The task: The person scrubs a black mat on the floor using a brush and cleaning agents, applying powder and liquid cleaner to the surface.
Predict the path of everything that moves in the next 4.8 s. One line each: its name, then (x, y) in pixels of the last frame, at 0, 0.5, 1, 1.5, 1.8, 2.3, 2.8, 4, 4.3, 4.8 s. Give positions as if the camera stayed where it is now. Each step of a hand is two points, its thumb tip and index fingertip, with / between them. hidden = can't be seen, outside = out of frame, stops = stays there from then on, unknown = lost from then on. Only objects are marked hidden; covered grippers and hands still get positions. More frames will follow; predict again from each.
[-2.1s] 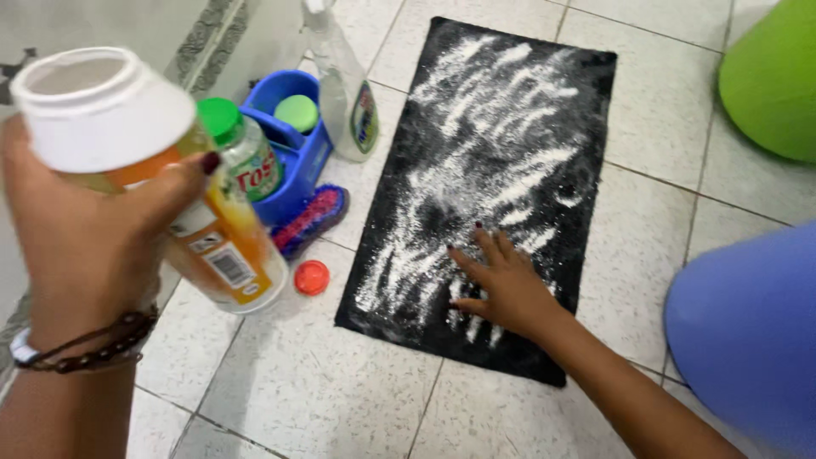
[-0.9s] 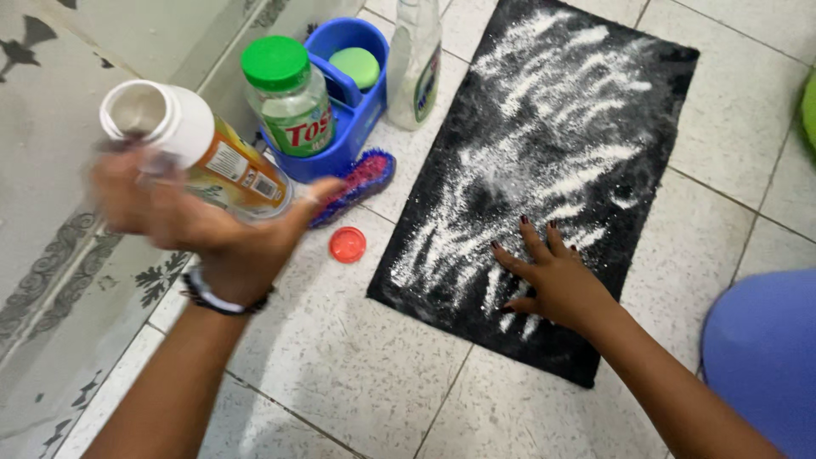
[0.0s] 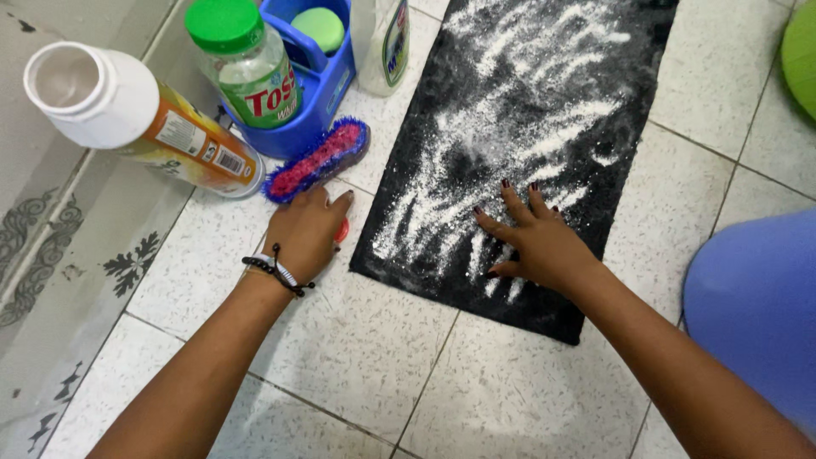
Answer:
scrub brush with blue and red bristles: (316, 162) (324, 154) (333, 157) (500, 200) (449, 228) (418, 246) (425, 163) (430, 187) (424, 187) (435, 154)
black rectangular mat: (520, 147) (520, 147) (520, 147) (520, 147) (525, 127) (525, 124) (523, 133) (519, 139) (516, 141) (524, 144)
left hand: (325, 231)/(347, 198) (339, 190)/(313, 146) (339, 194)/(310, 140) (476, 245)/(464, 188) (413, 271)/(372, 173) (410, 265)/(367, 167) (412, 267)/(356, 168) (410, 267)/(359, 170) (410, 269)/(364, 171) (415, 270)/(369, 173)
right hand: (490, 274)/(475, 216) (489, 271)/(472, 212) (488, 273)/(471, 211) (498, 192)/(509, 168) (441, 211)/(454, 253) (407, 227)/(446, 233) (429, 156)/(453, 179) (424, 193)/(434, 194) (432, 183)/(420, 162) (454, 160)/(441, 131)

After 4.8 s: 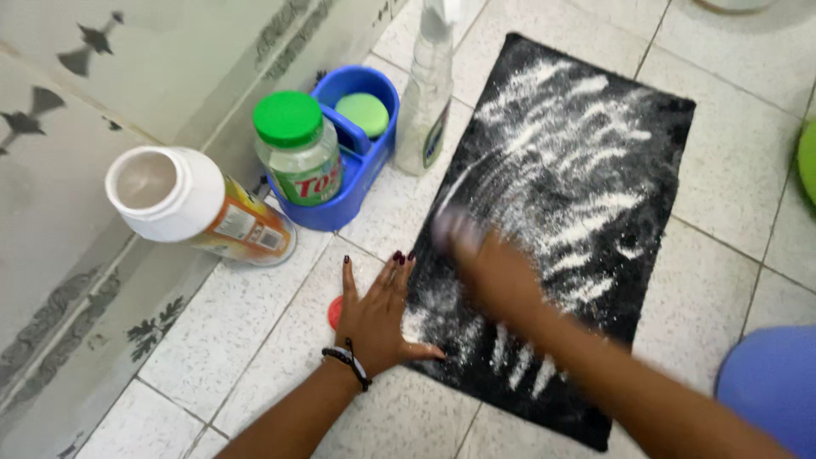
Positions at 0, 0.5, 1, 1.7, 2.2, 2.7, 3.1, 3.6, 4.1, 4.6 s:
scrub brush with blue and red bristles: (462, 238) (426, 353) (450, 306) (475, 340) (481, 353) (524, 295) (517, 284) (557, 223) (513, 291) (474, 350)
black rectangular mat: (548, 236) (544, 232) (544, 225) (538, 234) (546, 225) (537, 227) (533, 232) (533, 229) (528, 223) (523, 234)
left hand: (441, 360)/(402, 260) (412, 380)/(395, 275) (407, 369)/(396, 273) (469, 371)/(462, 274) (477, 378)/(463, 267) (476, 382)/(461, 269) (475, 385)/(456, 270) (475, 381)/(456, 269) (476, 376)/(459, 264) (465, 373)/(456, 269)
right hand: (483, 249)/(471, 222) (426, 369)/(419, 343) (445, 342)/(438, 321) (469, 371)/(468, 333) (492, 333)/(516, 353) (513, 296)/(519, 284) (523, 281)/(533, 315) (546, 233)/(551, 220) (505, 320)/(506, 290) (479, 363)/(479, 369)

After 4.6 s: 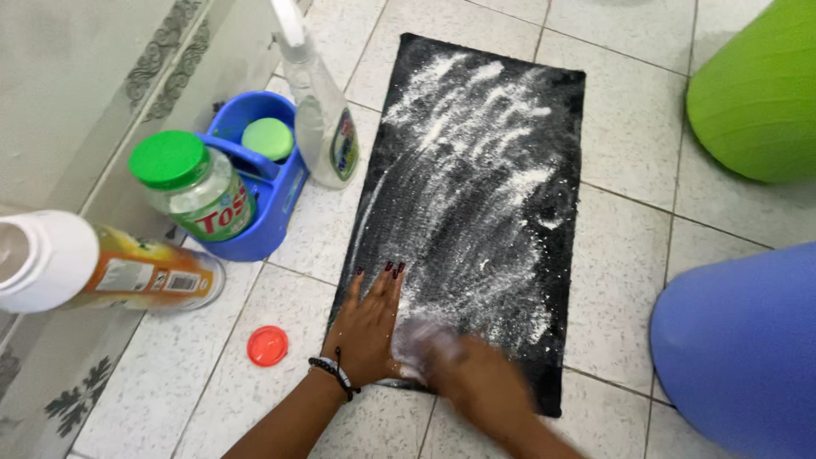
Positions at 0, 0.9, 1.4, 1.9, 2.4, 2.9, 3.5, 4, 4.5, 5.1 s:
scrub brush with blue and red bristles: (430, 344) (499, 326) (514, 357) (525, 287) (521, 271) (503, 301) (541, 238) (583, 183) (541, 154) (441, 179)
black rectangular mat: (464, 219) (469, 213) (467, 208) (474, 226) (471, 215) (467, 233) (449, 240) (442, 225) (446, 217) (445, 203)
left hand: (424, 368)/(397, 267) (424, 387)/(399, 273) (417, 385)/(396, 272) (413, 388)/(425, 293) (493, 403)/(512, 375) (453, 418)/(464, 404) (464, 357)/(467, 288) (443, 290)/(428, 199) (449, 256)/(399, 185) (446, 258)/(390, 176)
right hand: (435, 356)/(438, 361) (521, 328)/(529, 322) (513, 388)/(513, 357) (528, 315)/(532, 271) (518, 291)/(544, 247) (503, 327)/(526, 280) (549, 260)/(550, 225) (562, 201)/(561, 209) (522, 181)/(527, 179) (448, 170)/(467, 212)

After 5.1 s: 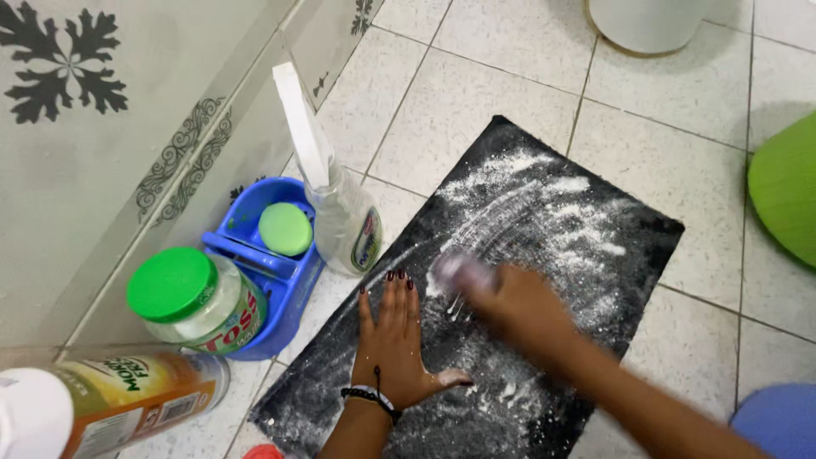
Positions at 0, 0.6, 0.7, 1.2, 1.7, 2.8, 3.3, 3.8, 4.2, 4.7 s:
scrub brush with blue and red bristles: (464, 278) (478, 173) (430, 245) (437, 223) (427, 204) (572, 192) (525, 230) (537, 262) (562, 247) (561, 231)
black rectangular mat: (469, 312) (474, 295) (475, 292) (476, 280) (472, 283) (480, 297) (476, 302) (476, 309) stops
right hand: (473, 274)/(494, 312) (471, 169)/(480, 160) (453, 197)/(467, 204) (448, 217)/(442, 190) (428, 226)/(427, 197) (566, 186)/(603, 212) (529, 247)/(534, 268) (578, 247)/(588, 240) (555, 280)/(584, 273) (558, 240)/(556, 247)

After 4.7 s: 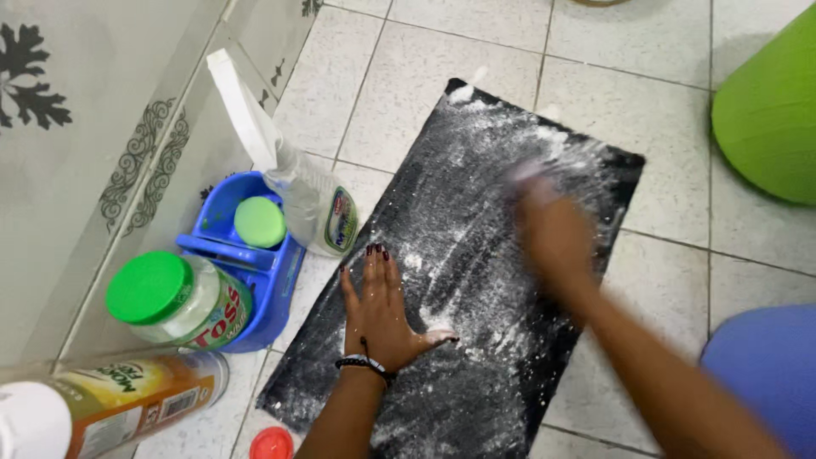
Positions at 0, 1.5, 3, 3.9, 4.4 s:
scrub brush with blue and red bristles: (533, 190) (416, 239) (563, 207) (529, 293) (494, 408)
black rectangular mat: (459, 278) (457, 267) (451, 304) (455, 317) (460, 344)
left hand: (454, 334)/(386, 256) (449, 335)/(382, 260) (457, 339)/(392, 260) (480, 405)/(458, 302) outside/(412, 428)
right hand: (530, 199)/(530, 206) (422, 254)/(427, 246) (554, 227)/(578, 202) (530, 323)/(534, 293) (497, 440)/(494, 395)

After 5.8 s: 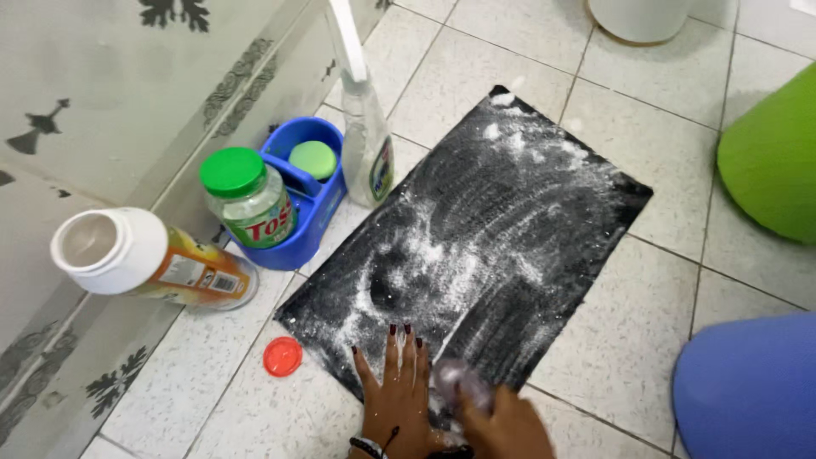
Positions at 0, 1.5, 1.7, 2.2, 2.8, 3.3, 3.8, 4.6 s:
scrub brush with blue and red bristles: (463, 386) (549, 178) (436, 296) (511, 191) (375, 274) (402, 291) (395, 294) (435, 330)
black rectangular mat: (469, 265) (473, 245) (470, 250) (475, 241) (471, 240) (466, 238) (474, 245) (476, 254)
left hand: (460, 437)/(418, 341) (451, 362)/(381, 278) (445, 369)/(382, 281) (404, 343)/(344, 267) (395, 342)/(340, 257) (397, 342)/(335, 256) (395, 344)/(340, 259) (367, 295)/(377, 258)
right hand: (492, 352)/(502, 338) (498, 246)/(502, 223) (437, 314)/(429, 303) (505, 211)/(518, 191) (390, 287)/(382, 255) (409, 301)/(428, 310) (407, 343)/(397, 290) (443, 351)/(443, 309)

